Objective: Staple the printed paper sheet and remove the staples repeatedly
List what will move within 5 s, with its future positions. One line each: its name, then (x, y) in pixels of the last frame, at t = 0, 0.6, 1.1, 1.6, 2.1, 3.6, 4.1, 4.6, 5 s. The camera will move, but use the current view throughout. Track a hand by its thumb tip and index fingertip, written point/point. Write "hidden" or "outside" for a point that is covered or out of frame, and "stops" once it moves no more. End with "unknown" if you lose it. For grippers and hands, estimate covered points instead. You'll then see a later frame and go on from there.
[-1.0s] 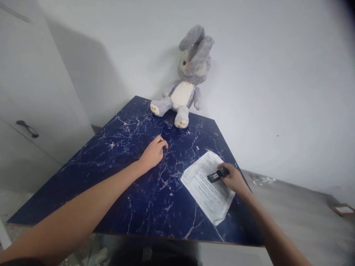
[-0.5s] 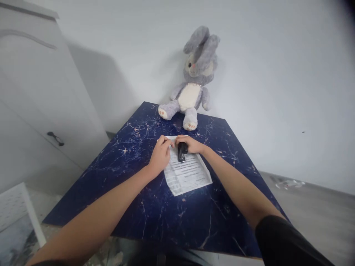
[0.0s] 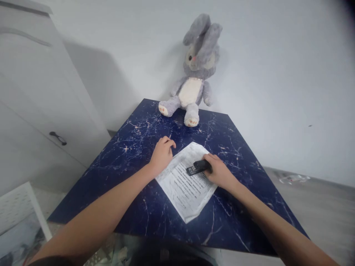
printed paper sheet: (187, 181) (180, 186) (218, 168) (170, 155) (183, 181) (187, 184) stops
black stapler: (199, 167) (190, 180) (219, 154) (171, 142) (193, 177) (203, 167) (206, 163) (203, 169) (206, 167)
left hand: (168, 147)/(176, 149) (181, 157)/(183, 155) (182, 152)/(186, 153) (186, 157)/(190, 158) (183, 159)/(186, 155) (182, 143)/(191, 151) (187, 152)/(193, 153) (188, 150)/(189, 149) (206, 190)/(206, 183)
right hand: (208, 171)/(204, 167) (197, 184)/(196, 179) (225, 154)/(217, 154) (175, 141)/(172, 142) (199, 183)/(195, 175) (211, 175)/(205, 165) (218, 169)/(212, 161) (206, 172)/(206, 165) (209, 189)/(207, 184)

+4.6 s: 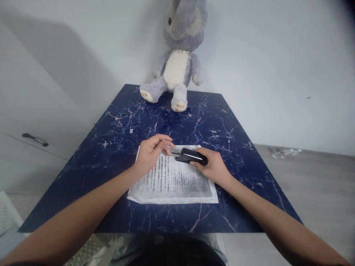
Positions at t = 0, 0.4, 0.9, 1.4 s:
left hand: (168, 140)/(171, 139) (188, 183)/(188, 175) (159, 137)/(161, 137) (134, 133)/(137, 131)
right hand: (192, 161)/(192, 154) (192, 181)/(186, 177) (212, 144)/(211, 141) (213, 136)/(210, 132)

